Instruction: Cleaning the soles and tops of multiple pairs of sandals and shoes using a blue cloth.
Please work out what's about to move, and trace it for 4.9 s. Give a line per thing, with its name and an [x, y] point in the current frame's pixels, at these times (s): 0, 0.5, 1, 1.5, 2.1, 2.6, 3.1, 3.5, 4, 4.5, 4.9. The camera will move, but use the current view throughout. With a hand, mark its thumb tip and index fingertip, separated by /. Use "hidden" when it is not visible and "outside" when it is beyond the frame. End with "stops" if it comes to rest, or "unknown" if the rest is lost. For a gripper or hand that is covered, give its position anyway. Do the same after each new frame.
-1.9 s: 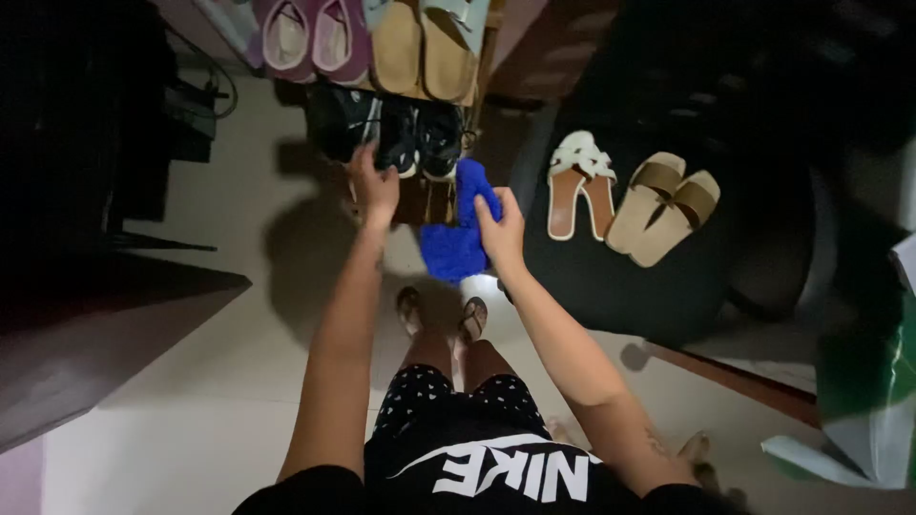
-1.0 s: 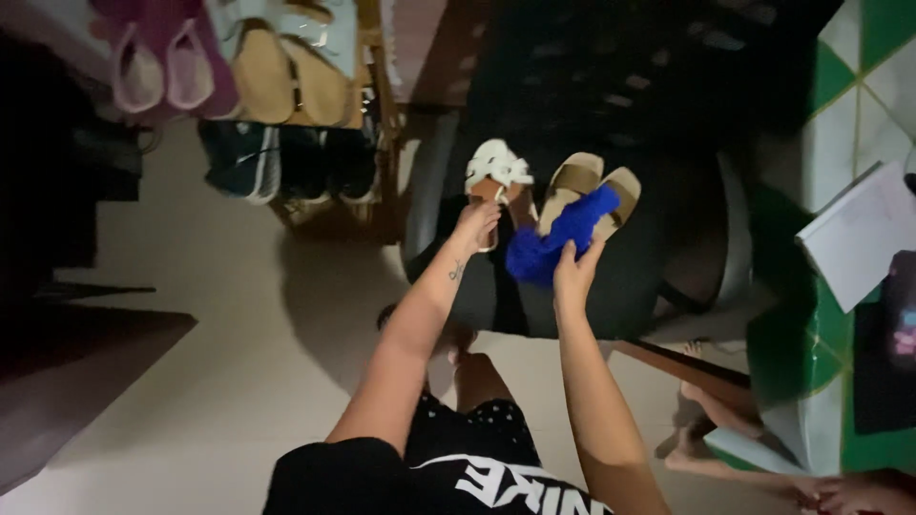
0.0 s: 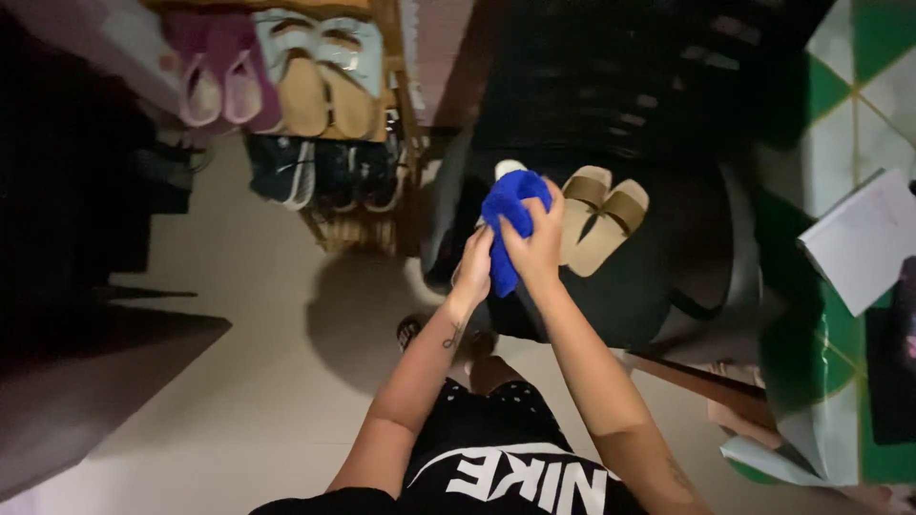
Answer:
blue cloth: [511, 215] [490, 224] [550, 199] [495, 216] [443, 247] [490, 240] [425, 224] [465, 283] [497, 141] [415, 293] [439, 300]
white sandal with brown insole: [504, 177] [391, 397] [431, 349] [414, 351] [387, 309] [363, 241] [374, 226] [359, 253] [358, 373] [379, 264] [332, 237]
left hand: [486, 225]/[502, 215] [458, 243]/[447, 226] [449, 247]/[436, 228] [439, 213]/[445, 207] [413, 188]/[417, 179] [375, 182]/[381, 171] [410, 182]/[411, 164] [388, 189]/[386, 167] [443, 217]/[448, 197] [384, 194]/[376, 174] [323, 200]/[326, 190]
right hand: [499, 217]/[513, 206] [494, 206]/[506, 199] [558, 181]/[575, 178] [473, 254]/[456, 226] [445, 255]/[441, 222] [509, 251]/[508, 227] [439, 253]/[417, 236] [491, 278]/[478, 264] [505, 152]/[512, 124] [437, 233]/[425, 223] [449, 277]/[434, 267]

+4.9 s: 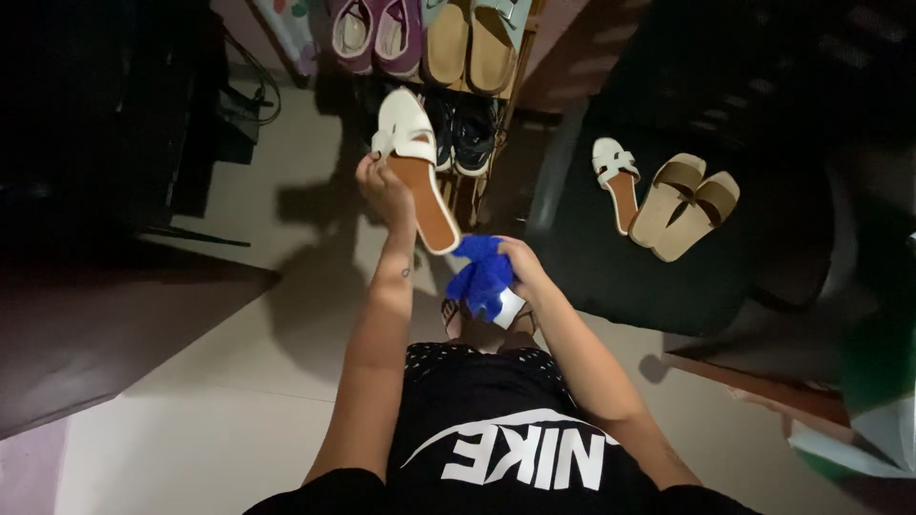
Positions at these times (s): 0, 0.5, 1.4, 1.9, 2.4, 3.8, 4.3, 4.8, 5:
blue cloth: [482, 273] [485, 277] [441, 255] [369, 249] [363, 248] [353, 168] [312, 234] [323, 255] [330, 236]
white sandal with brown insole: [415, 169] [466, 209] [404, 235] [339, 232] [344, 230] [416, 182] [382, 240] [384, 262] [388, 238]
black sneaker with gray sole: [395, 132] [395, 132] [395, 132] [395, 132] [408, 135] [470, 213] [443, 244] [408, 205] [413, 197]
black sneaker with gray sole: [368, 112] [368, 112] [368, 112] [368, 112] [368, 112] [391, 125] [334, 146] [348, 197] [352, 182]
left hand: [380, 162]/[382, 154] [460, 211]/[454, 211] [394, 252]/[413, 254] [332, 245]/[342, 240] [340, 240]/[326, 224] [395, 183]/[392, 175] [366, 247]/[347, 244] [361, 265]/[360, 260] [369, 242]/[362, 244]
right hand: [495, 251]/[480, 239] [480, 242]/[478, 237] [451, 234]/[442, 232] [392, 192]/[390, 154] [417, 150]/[443, 144] [509, 301]/[511, 283] [488, 306]/[490, 287] [427, 242]/[431, 225] [431, 210]/[433, 203]

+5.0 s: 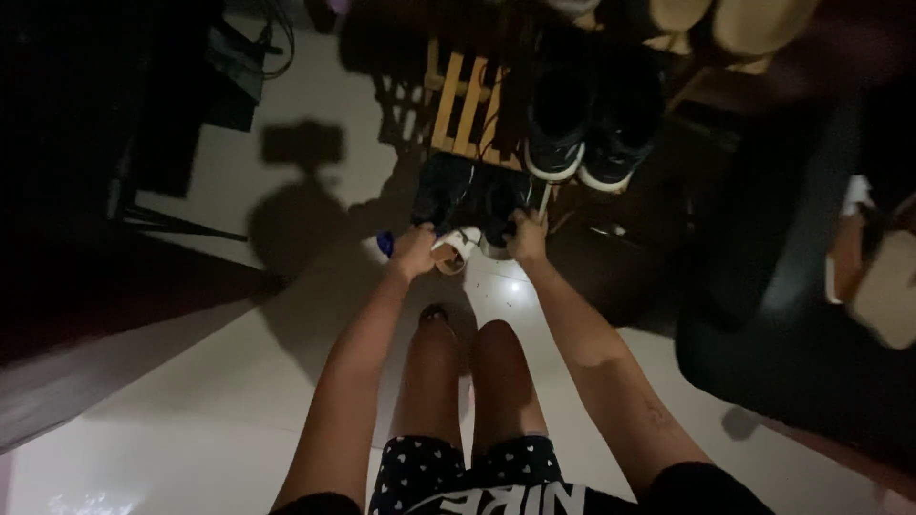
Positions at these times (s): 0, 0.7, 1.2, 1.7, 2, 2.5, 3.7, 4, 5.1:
blue cloth: [386, 243] [406, 230] [393, 249] [379, 273] [419, 268] [406, 276] [400, 278] [362, 305] [406, 262]
white sandal with brown insole: [454, 249] [468, 221] [450, 240] [433, 256] [436, 277] [425, 282] [417, 281] [413, 276] [427, 261]
black sneaker with gray sole: [502, 210] [502, 217] [490, 212] [480, 203] stops
pair of black-and-white sneakers: [591, 117] [591, 117] [591, 117] [591, 117] [591, 117] [551, 152] [519, 275] [518, 219] [515, 224]
left hand: [431, 253]/[423, 254] [443, 230]/[444, 220] [447, 241]/[445, 236] [442, 253]/[423, 259] [431, 282]/[429, 265] [419, 292]/[413, 283] [415, 281]/[402, 287] [421, 272]/[407, 269] [422, 263]/[415, 255]
right hand: [509, 219]/[512, 212] [518, 239]/[512, 221] [503, 237]/[492, 212] [517, 263]/[518, 228] [553, 200]/[557, 165] [541, 185]/[538, 144] [512, 330]/[518, 309] [511, 268]/[518, 244] [508, 258]/[515, 230]

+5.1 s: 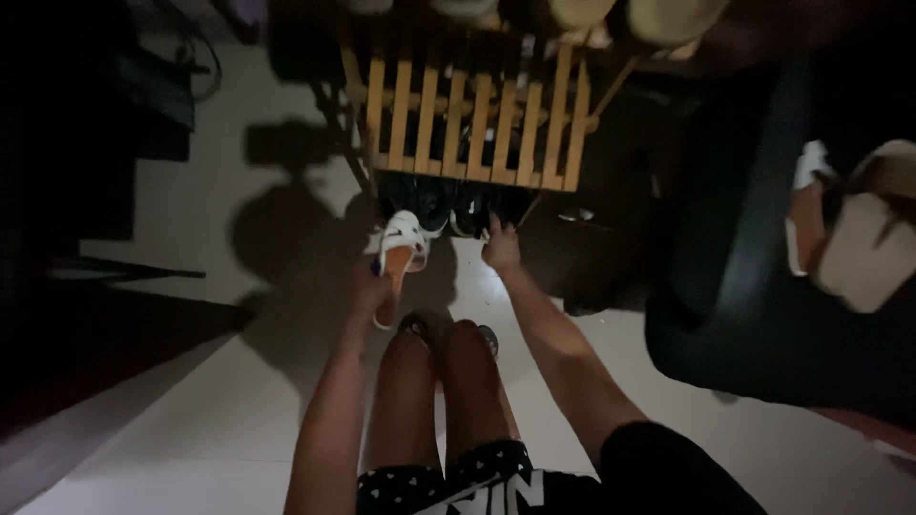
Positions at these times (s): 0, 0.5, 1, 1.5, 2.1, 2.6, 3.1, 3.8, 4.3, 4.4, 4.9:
blue cloth: [376, 266] [394, 274] [422, 285] [418, 304] [507, 222] [737, 285] [756, 276] [757, 168] [822, 109] [717, 149] [781, 178]
white sandal with brown insole: [398, 263] [422, 266] [443, 145] [438, 128] [487, 117] stops
white sandal with brown insole: [807, 207] [807, 207] [807, 207] [807, 207] [807, 207] [807, 207] [750, 184] outside outside outside outside
pair of black-and-white sneakers: [490, 207] [511, 207] stops
left hand: [394, 266]/[386, 257] [416, 272]/[418, 261] [399, 261]/[404, 260] [397, 278]/[398, 277] [483, 189]/[490, 179] [675, 198]/[683, 186] [656, 179]/[645, 159] [737, 251]/[739, 241] [682, 217]/[666, 202] [663, 201]/[645, 188] [641, 190]/[618, 183]
right hand: [486, 244]/[490, 213] [426, 288]/[429, 267] [451, 159]/[456, 147] [456, 131]/[459, 121] [511, 237]/[527, 181] [750, 285]/[759, 262] [764, 275]/[774, 254] [767, 208]/[798, 161] [798, 161]/[866, 117] [717, 228]/[781, 162] [736, 247]/[812, 191]

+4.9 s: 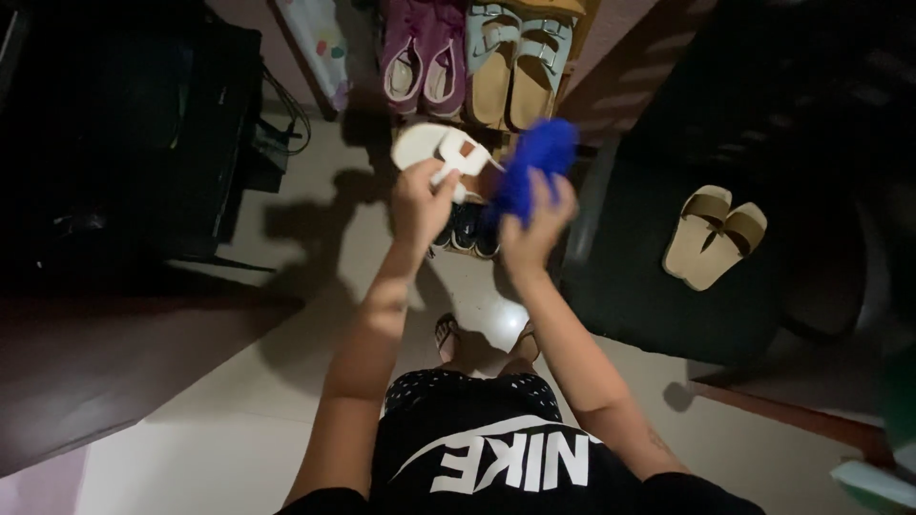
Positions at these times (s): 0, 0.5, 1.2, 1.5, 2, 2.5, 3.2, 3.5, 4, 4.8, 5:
blue cloth: [534, 167] [527, 165] [466, 159] [508, 130] [513, 213] [501, 268] [477, 206] [473, 193] [469, 189] [588, 202] [625, 222]
white sandal with brown insole: [458, 163] [452, 168] [492, 226] [482, 217] [454, 181] [462, 203] [459, 164] [455, 159] [447, 159] [415, 153] [415, 153]
left hand: [455, 171]/[445, 168] [453, 175]/[446, 173] [489, 220]/[485, 209] [495, 213]/[486, 205] [451, 169]/[442, 161] [473, 219]/[451, 181] [444, 282]/[442, 251] [418, 299]/[419, 269] [425, 292]/[427, 260] [520, 241]/[534, 209] [553, 240]/[566, 209]
right hand: [525, 214]/[544, 172] [527, 201]/[534, 162] [488, 191]/[477, 170] [512, 155]/[519, 135] [498, 230]/[518, 206] [490, 263]/[503, 250] [467, 205]/[485, 193] [464, 188]/[483, 178] [464, 190]/[480, 177] [577, 202]/[603, 191] [619, 209]/[642, 207]

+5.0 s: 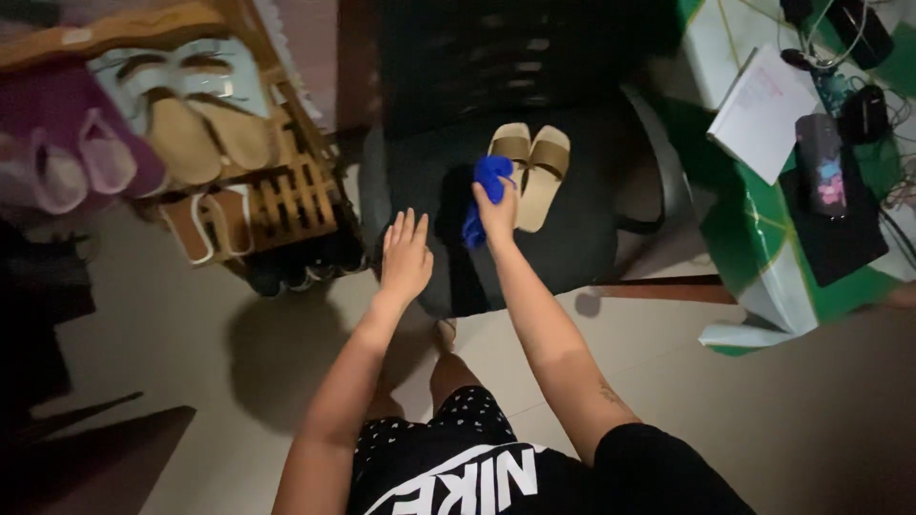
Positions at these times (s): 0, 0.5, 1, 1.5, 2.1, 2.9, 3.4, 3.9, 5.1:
blue cloth: [487, 195] [490, 174] [470, 200] [394, 281] [347, 261] [327, 308] [318, 287] [392, 246] [321, 394]
beige slide with gold strap: [507, 160] [493, 157] [468, 160] [311, 291] [302, 366] [310, 405] [318, 389] [298, 387] [215, 418]
left hand: [423, 249]/[421, 214] [441, 222]/[437, 198] [410, 209]/[407, 195] [299, 238]/[337, 209] [298, 267]/[320, 249] [310, 281]/[338, 255] [317, 274]/[337, 248] [281, 287]/[310, 260] [184, 302]/[237, 261]
right hand: [476, 185]/[496, 174] [494, 166]/[494, 154] [472, 198]/[466, 183] [403, 276]/[386, 260] [363, 272]/[375, 255] [338, 337]/[321, 317] [349, 322]/[325, 320] [397, 260]/[389, 244] [326, 350]/[297, 342]

